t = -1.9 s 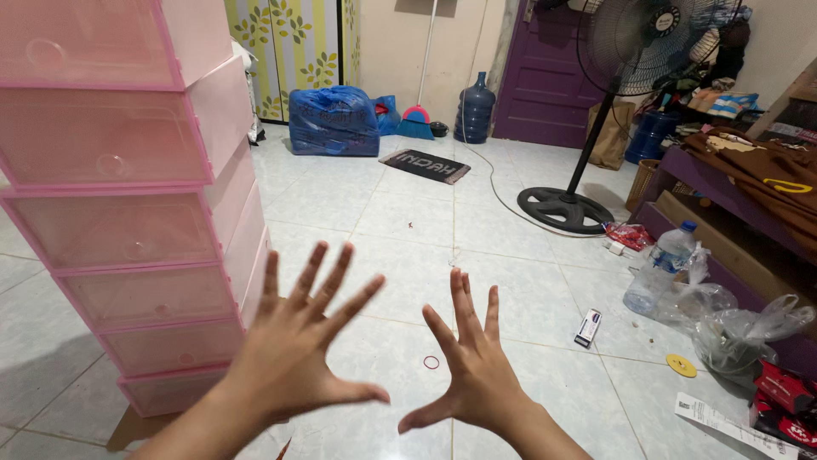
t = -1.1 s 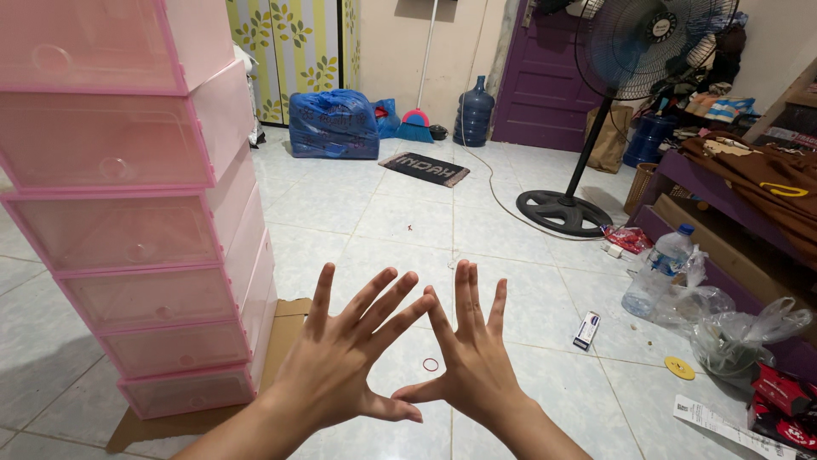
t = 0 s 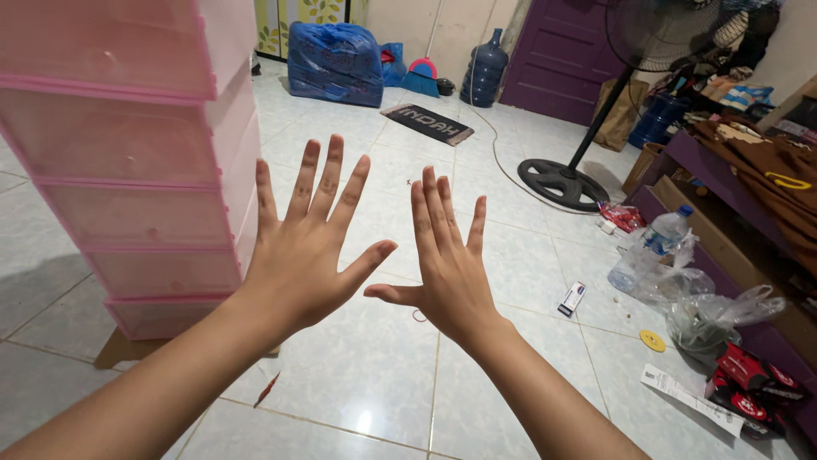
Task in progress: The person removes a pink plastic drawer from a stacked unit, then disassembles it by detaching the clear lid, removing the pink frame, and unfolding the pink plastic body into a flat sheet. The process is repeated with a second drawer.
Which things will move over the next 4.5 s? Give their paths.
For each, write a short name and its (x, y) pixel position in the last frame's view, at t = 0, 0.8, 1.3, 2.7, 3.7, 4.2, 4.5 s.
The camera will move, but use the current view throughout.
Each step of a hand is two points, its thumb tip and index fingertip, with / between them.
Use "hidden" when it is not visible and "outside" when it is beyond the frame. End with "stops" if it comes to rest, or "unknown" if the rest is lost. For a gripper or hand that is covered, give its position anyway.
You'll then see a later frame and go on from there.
pink plastic drawer box with clear lid: outside outside outside outside (452, 227) (434, 303) (429, 303)
left hand: (390, 248)/(363, 157) (135, 57)/outside outside outside (386, 258)/(367, 252) (380, 319)/(369, 325) (376, 319)/(367, 324)
right hand: (364, 302)/(420, 186) (211, 143)/(212, 43) outside outside (543, 268)/(553, 267) (493, 332)/(502, 329) (478, 339)/(495, 325)

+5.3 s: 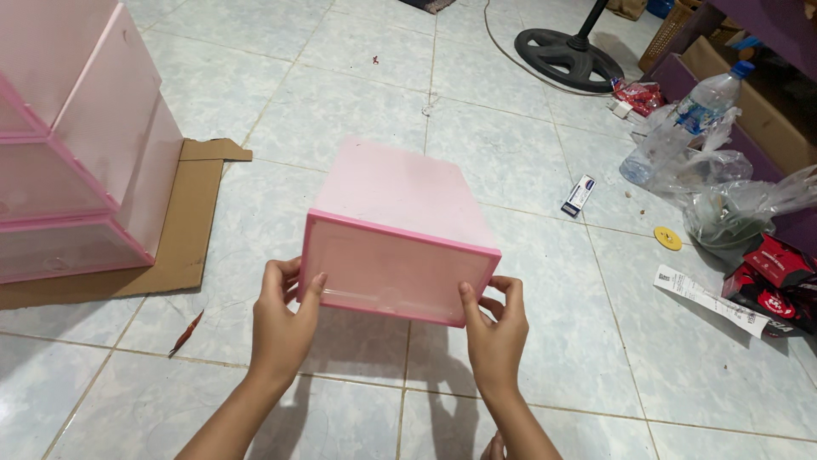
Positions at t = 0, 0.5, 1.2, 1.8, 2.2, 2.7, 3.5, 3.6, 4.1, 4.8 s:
pink plastic drawer box with clear lid: (401, 240) (393, 238) (392, 246) (395, 249) (405, 236) (415, 270) (433, 360) (430, 358) (385, 350) (379, 351)
left hand: (321, 276)/(308, 272) (317, 269)/(303, 268) (335, 282)/(312, 275) (347, 298)/(287, 216) (346, 303)/(346, 240) (351, 324)/(345, 257) (375, 397)/(387, 331) (366, 406)/(374, 328) (330, 401)/(262, 243) (306, 384)/(242, 245)
right hand: (464, 284)/(484, 283) (456, 289)/(470, 286) (439, 317)/(463, 316) (463, 297)/(508, 242) (479, 300)/(546, 242) (521, 306)/(526, 265) (410, 379)/(441, 338) (409, 376)/(437, 339) (367, 381)/(396, 345) (387, 374)/(396, 340)

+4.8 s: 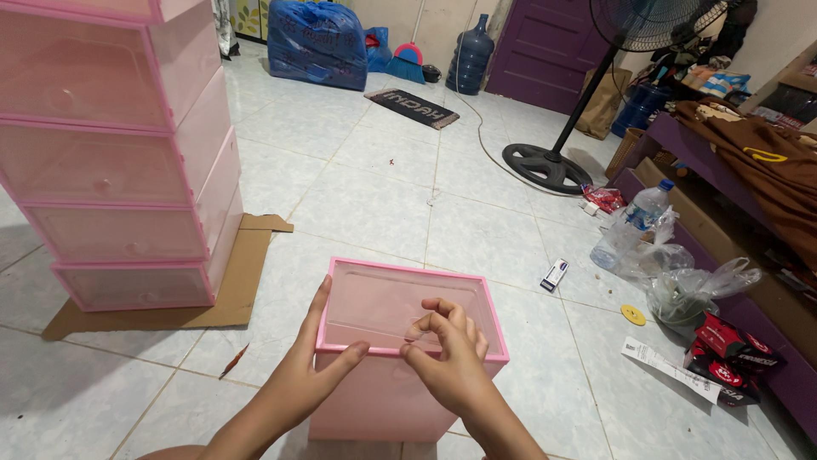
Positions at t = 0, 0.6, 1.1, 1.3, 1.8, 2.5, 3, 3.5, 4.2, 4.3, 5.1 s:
pink plastic drawer box with clear lid: (402, 340) (400, 347) (396, 359) (399, 356) (396, 356) (398, 345) (384, 337) stops
left hand: (363, 349)/(328, 275) (366, 345)/(342, 267) (345, 291)/(337, 296) (340, 281)/(336, 286) (337, 279)/(332, 287) (457, 391)/(463, 372) (443, 367)/(441, 358) (447, 370)/(441, 362) (443, 364)/(439, 359) (444, 364)/(440, 357) (466, 363)/(455, 359)
right hand: (406, 354)/(411, 337) (440, 324)/(425, 316) (459, 286)/(481, 245) (490, 300)/(553, 263) (479, 344)/(488, 316) (501, 332)/(509, 307) (455, 380)/(456, 349) (452, 382)/(472, 326) (453, 377)/(452, 351) (454, 377)/(453, 355) (456, 371)/(452, 364)

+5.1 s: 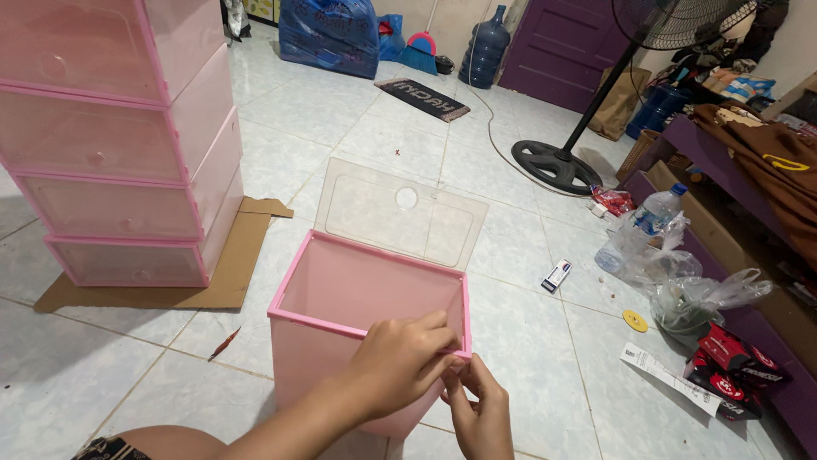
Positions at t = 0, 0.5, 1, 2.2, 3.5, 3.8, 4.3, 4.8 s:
pink plastic drawer box with clear lid: (369, 323) (367, 324) (369, 324) (367, 326) (369, 339) (385, 342) (392, 343) (408, 351)
left hand: (456, 358)/(444, 354) (455, 357)/(444, 352) (430, 355)/(421, 346) (459, 358)/(447, 352) (451, 373)/(447, 360) (398, 362)/(386, 346) (388, 364)/(372, 352) (368, 394)/(352, 372)
right hand: (446, 366)/(442, 358) (447, 364)/(443, 357) (443, 362)/(442, 352) (456, 364)/(455, 356) (453, 376)/(449, 363) (472, 368)/(475, 373) (469, 366)/(474, 333) (452, 361)/(454, 346)

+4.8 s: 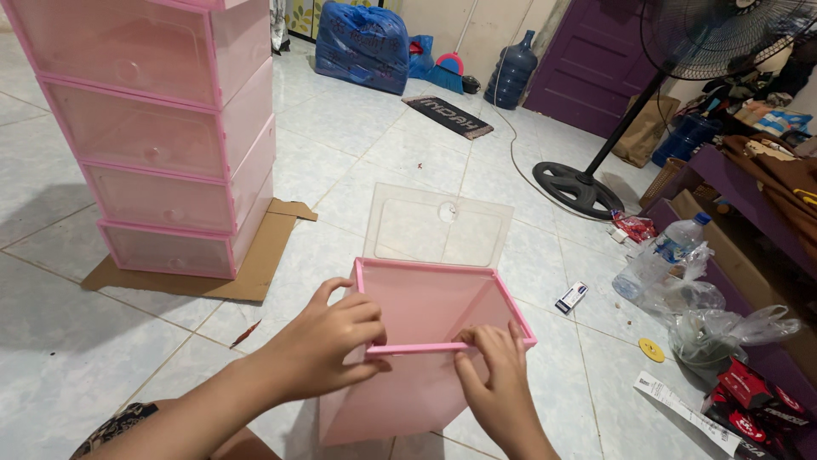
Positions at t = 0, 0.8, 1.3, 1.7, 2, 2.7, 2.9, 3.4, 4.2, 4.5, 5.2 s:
pink plastic drawer box with clear lid: (421, 340) (437, 346) (449, 340) (451, 335) (452, 334) (446, 339) (444, 345) (452, 347) (437, 345) (430, 343) (432, 327)
left hand: (383, 373)/(370, 352) (401, 389)/(396, 366) (400, 372)/(379, 370) (402, 363)/(396, 357) (408, 358)/(401, 355) (378, 306)/(374, 282) (390, 289)/(396, 290) (428, 309)/(433, 311) (402, 311)/(408, 311) (380, 313)/(384, 313) (391, 305)/(375, 296)
right hand: (461, 355)/(464, 341) (402, 371)/(411, 358) (394, 366)/(408, 346) (398, 351)/(409, 337) (406, 348)/(415, 334) (427, 349)/(444, 354) (427, 344)/(442, 347) (446, 312)/(456, 322) (459, 286)/(455, 290) (443, 283)/(446, 289) (538, 243)/(546, 242)

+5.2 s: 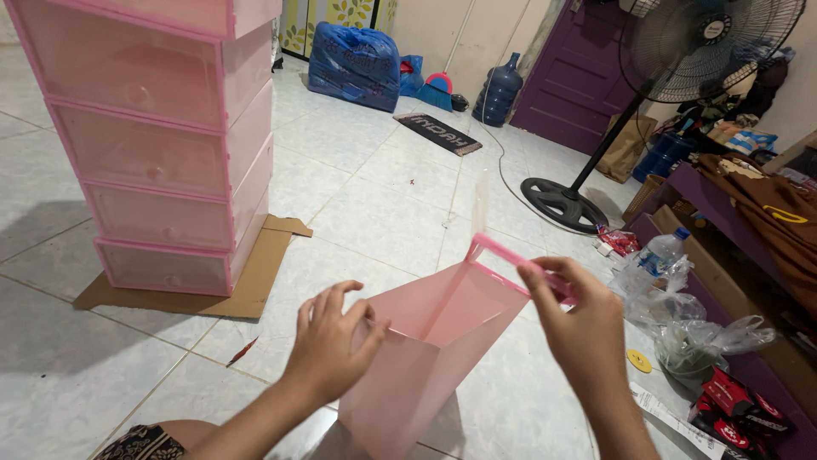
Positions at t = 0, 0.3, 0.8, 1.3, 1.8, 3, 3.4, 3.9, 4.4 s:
pink plastic drawer box with clear lid: (424, 349) (427, 341) (403, 331) (393, 318) (409, 322) (410, 324) (400, 330) (390, 329) (390, 325)
left hand: (384, 327)/(368, 318) (375, 305)/(367, 313) (338, 272)/(347, 269) (298, 262)/(319, 249) (408, 299)/(398, 292) (408, 328)/(385, 308) (446, 379)/(440, 322) (436, 379)/(426, 313) (421, 376)/(415, 321)
right hand: (524, 267)/(532, 265) (537, 255)/(537, 251) (571, 229)/(568, 231) (557, 225)/(557, 199) (494, 230)/(483, 205) (471, 358)/(478, 352) (450, 341)/(456, 352) (438, 365)/(450, 357) (426, 362)/(439, 347)

